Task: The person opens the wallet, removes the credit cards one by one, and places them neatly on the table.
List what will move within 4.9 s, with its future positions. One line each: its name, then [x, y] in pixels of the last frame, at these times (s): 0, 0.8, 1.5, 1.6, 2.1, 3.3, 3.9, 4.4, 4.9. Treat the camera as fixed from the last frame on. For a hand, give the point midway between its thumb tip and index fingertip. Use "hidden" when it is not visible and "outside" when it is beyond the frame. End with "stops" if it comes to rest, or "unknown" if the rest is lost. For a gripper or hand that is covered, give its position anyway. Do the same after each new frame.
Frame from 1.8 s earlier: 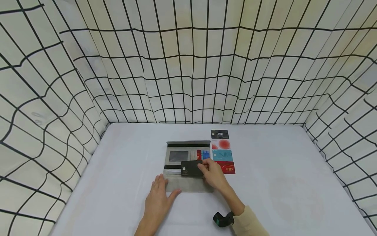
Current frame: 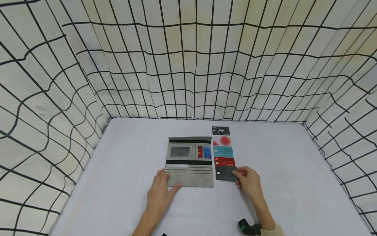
right hand: [227, 171] [226, 173] [212, 156] [209, 154] [196, 150] [193, 149] [193, 148] [198, 148] [205, 151]

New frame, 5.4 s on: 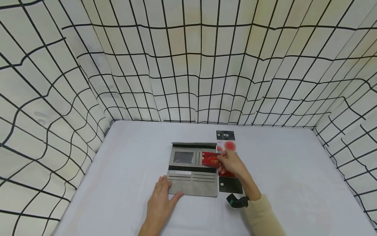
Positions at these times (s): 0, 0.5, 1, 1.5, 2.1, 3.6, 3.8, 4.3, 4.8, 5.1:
red VIP card: [211, 159] [219, 160] [237, 142] [245, 136] stops
right hand: [211, 156] [221, 153] [239, 142] [246, 137] [245, 137] [242, 137] [237, 139] [219, 145] [204, 153] [198, 158]

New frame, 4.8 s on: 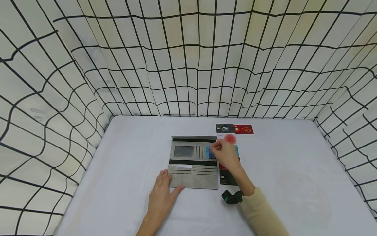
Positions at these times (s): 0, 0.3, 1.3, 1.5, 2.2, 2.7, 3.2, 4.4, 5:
right hand: [204, 147] [198, 152] [185, 166] [184, 166] [182, 166] [180, 166] [182, 162] [180, 158] [182, 155]

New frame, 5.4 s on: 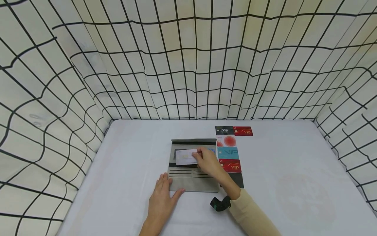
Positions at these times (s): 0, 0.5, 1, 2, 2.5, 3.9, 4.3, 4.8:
white card: [187, 157] [199, 149] [214, 139] [243, 135] [248, 139] [245, 140] stops
right hand: [186, 155] [198, 148] [214, 140] [244, 137] [250, 140] [247, 142] [246, 143] [245, 139]

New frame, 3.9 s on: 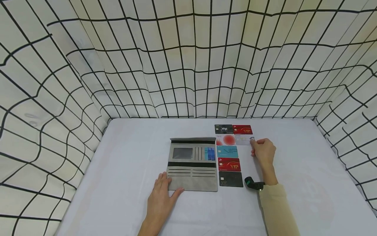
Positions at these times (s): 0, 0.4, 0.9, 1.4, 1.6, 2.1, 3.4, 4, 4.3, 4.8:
right hand: [247, 141] [246, 142] [245, 138] [234, 136] [230, 136] [220, 137] [199, 149] stops

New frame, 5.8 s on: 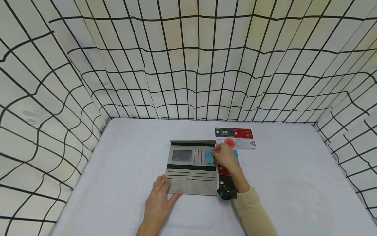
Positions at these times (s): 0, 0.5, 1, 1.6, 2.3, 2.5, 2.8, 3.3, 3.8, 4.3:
teal VIP card: [210, 156] [211, 156] [213, 155] [215, 156] [222, 153] [227, 150] [234, 149] [244, 150] [249, 153] [249, 156]
right hand: [205, 152] [204, 153] [208, 153] [215, 152] [223, 151] [228, 148] [236, 148] [246, 150] [251, 153] [251, 156]

